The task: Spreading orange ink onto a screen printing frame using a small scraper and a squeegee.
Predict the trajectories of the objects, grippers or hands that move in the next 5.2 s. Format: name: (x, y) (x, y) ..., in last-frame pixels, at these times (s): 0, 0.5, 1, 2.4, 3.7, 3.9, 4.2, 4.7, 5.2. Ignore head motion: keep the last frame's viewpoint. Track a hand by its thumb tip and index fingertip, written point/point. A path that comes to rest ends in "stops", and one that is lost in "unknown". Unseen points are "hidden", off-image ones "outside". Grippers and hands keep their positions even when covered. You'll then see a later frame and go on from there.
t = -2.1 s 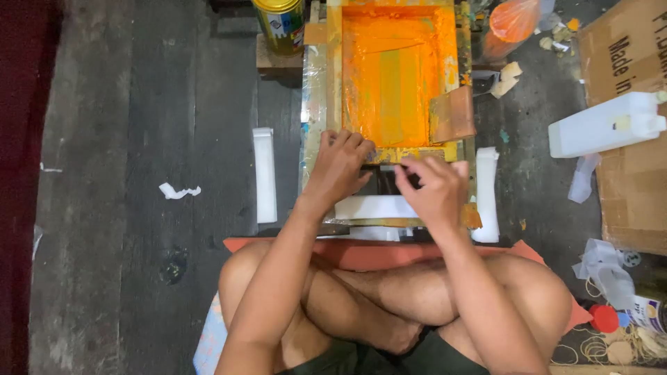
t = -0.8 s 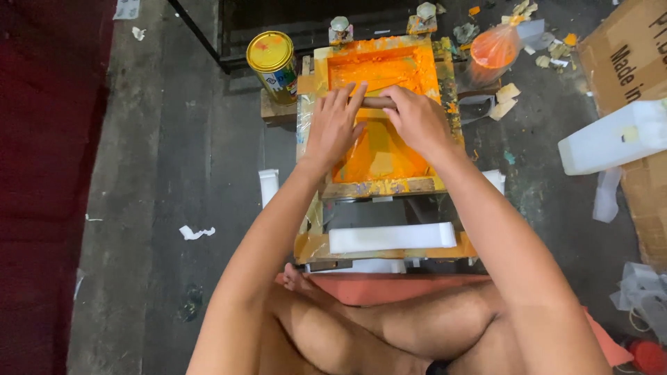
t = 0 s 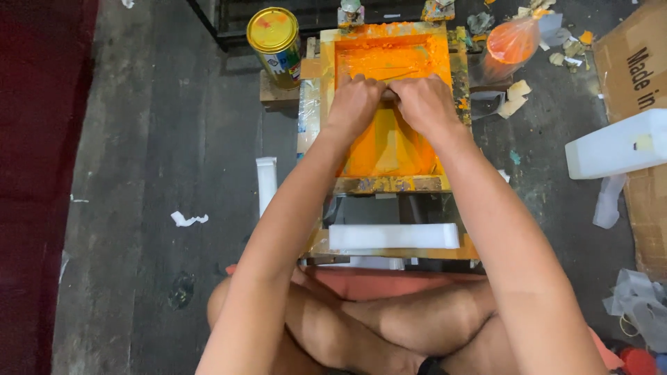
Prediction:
wooden-handled squeegee: (388, 97) (388, 162) (390, 184) (389, 183) (384, 100) (389, 123) (391, 162) (393, 197) (394, 199)
left hand: (370, 93)/(377, 96) (371, 162)/(372, 157) (372, 174)/(373, 177) (377, 181)/(379, 174) (369, 97)/(375, 100) (372, 119)/(378, 125) (377, 158)/(377, 156) (372, 183)/(376, 184) (375, 193)/(379, 190)
right hand: (402, 97)/(402, 102) (401, 173)/(398, 165) (405, 191)/(394, 175) (406, 184)/(396, 178) (399, 104)/(392, 105) (399, 129)/(398, 131) (401, 172)/(398, 163) (413, 214)/(403, 194) (402, 211)/(396, 192)

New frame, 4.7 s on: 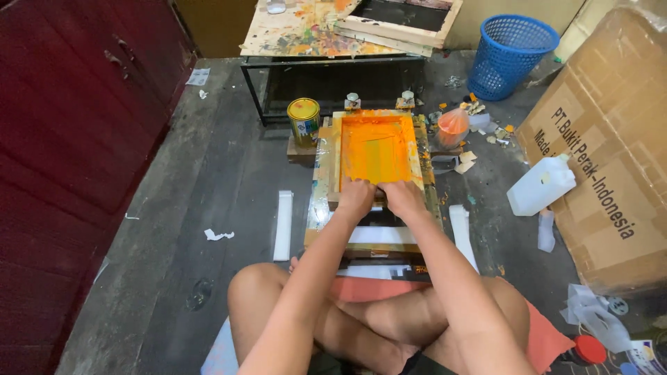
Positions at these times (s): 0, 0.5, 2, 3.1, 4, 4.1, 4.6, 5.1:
wooden-handled squeegee: (378, 193) (379, 194) (377, 185) (372, 153) (375, 193) stops
left hand: (365, 194)/(367, 195) (367, 197)/(369, 195) (367, 195)/(368, 188) (364, 153)/(368, 152) (363, 196)/(367, 192) stops
right hand: (391, 198)/(385, 188) (385, 203)/(380, 191) (389, 189)/(386, 186) (384, 152)/(374, 151) (389, 197)/(376, 187) (388, 195)/(377, 186) (383, 192)/(377, 190) (384, 191)/(379, 193)

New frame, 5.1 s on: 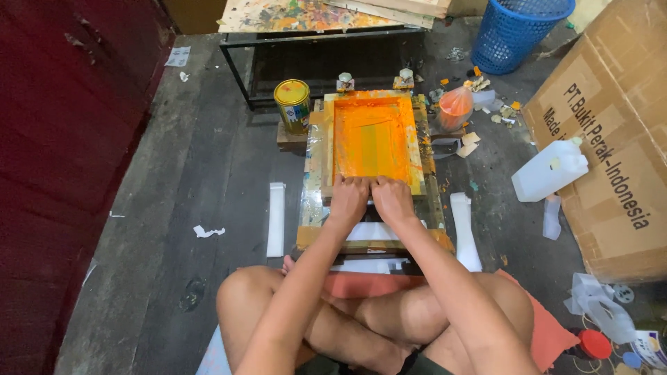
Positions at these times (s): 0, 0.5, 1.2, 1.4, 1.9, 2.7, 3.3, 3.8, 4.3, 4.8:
wooden-handled squeegee: (370, 187) (367, 187) (368, 154) (370, 133) (367, 136) (372, 184) (370, 184) (371, 185) (369, 183) (369, 180)
left hand: (361, 191)/(365, 185) (362, 190)/(364, 185) (363, 160)/(364, 156) (362, 133)/(366, 127) (358, 132)/(361, 132) (362, 184)/(363, 187) (361, 189)/(361, 182) (360, 188)/(363, 183) (359, 188)/(363, 180) (357, 184)/(364, 173)
right hand: (382, 187)/(376, 188) (378, 184)/(372, 186) (382, 157)/(369, 156) (379, 140)/(370, 129) (377, 137)/(367, 130) (383, 189)/(376, 186) (382, 188)/(371, 175) (385, 192)/(370, 175) (386, 196)/(370, 176) (387, 188)/(370, 176)

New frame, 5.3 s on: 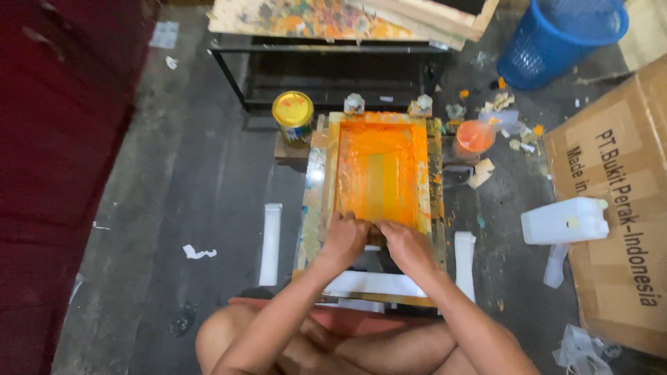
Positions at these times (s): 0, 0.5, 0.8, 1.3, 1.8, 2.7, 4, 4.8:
wooden-handled squeegee: (375, 231) (376, 171) (377, 166) (376, 218) (376, 237) (373, 240) (375, 198) (377, 178)
left hand: (361, 229)/(366, 232) (366, 174)/(373, 161) (367, 167)/(373, 156) (363, 219)/(368, 218) (362, 237)/(368, 234) (364, 248)/(373, 237) (367, 200)/(373, 188) (367, 173)/(372, 166)
right hand: (390, 235)/(378, 226) (390, 182)/(378, 167) (390, 172)/(378, 159) (393, 222)/(380, 209) (392, 244)/(378, 228) (388, 254)/(376, 238) (387, 208)/(377, 191) (390, 186)/(378, 171)

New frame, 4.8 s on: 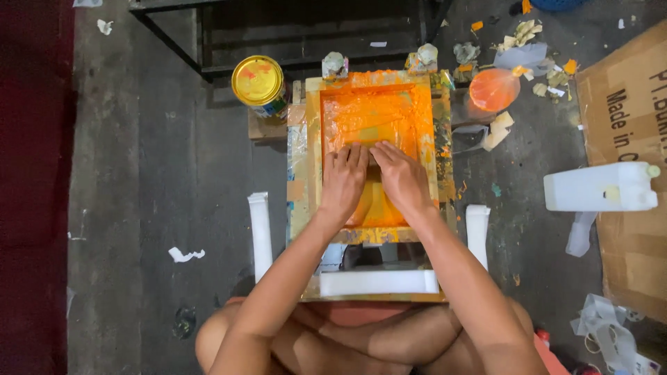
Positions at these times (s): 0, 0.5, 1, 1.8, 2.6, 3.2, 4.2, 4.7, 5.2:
wooden-handled squeegee: (371, 160) (374, 220) (375, 235) (373, 246) (371, 239) (370, 221) (369, 172) (371, 229) (371, 238)
left hand: (359, 158)/(363, 148) (357, 220)/(364, 220) (358, 241)/(362, 240) (363, 258)/(370, 245) (362, 254)/(370, 239) (357, 224)/(365, 214) (354, 170)/(361, 168) (354, 229)/(357, 237) (359, 242)/(364, 242)
right hand: (388, 167)/(372, 151) (393, 224)/(377, 213) (393, 244)/(378, 227) (390, 257)/(377, 241) (384, 256)/(377, 233) (382, 228)/(372, 213) (384, 176)/(371, 163) (387, 238)/(375, 222) (386, 248)/(376, 232)

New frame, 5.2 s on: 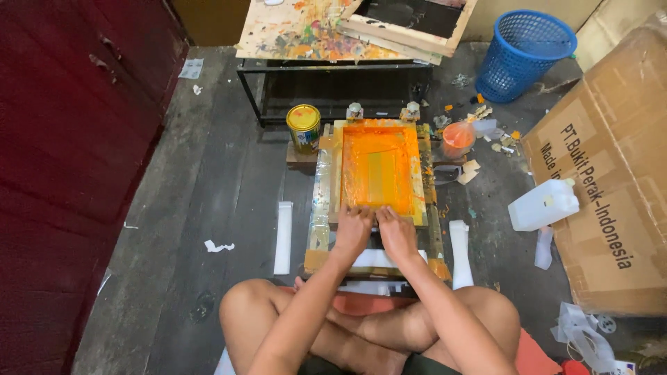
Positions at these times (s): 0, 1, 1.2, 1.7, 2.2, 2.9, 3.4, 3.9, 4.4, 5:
wooden-handled squeegee: (375, 217) (374, 216) (374, 215) (373, 215) (374, 181) (374, 166) (375, 205) (374, 216) stops
left hand: (366, 218)/(370, 217) (366, 222)/(373, 213) (367, 222)/(373, 213) (366, 221)/(372, 211) (366, 181)/(373, 173) (366, 163)/(371, 160) (364, 205)/(368, 206) (367, 226)/(369, 214) stops
right hand: (386, 226)/(379, 214) (385, 231)/(376, 216) (385, 231)/(376, 215) (384, 228)/(375, 215) (384, 189)/(375, 178) (385, 176)/(377, 164) (386, 212)/(378, 202) (388, 223)/(377, 210) (385, 235)/(377, 216) (385, 235)/(376, 217)

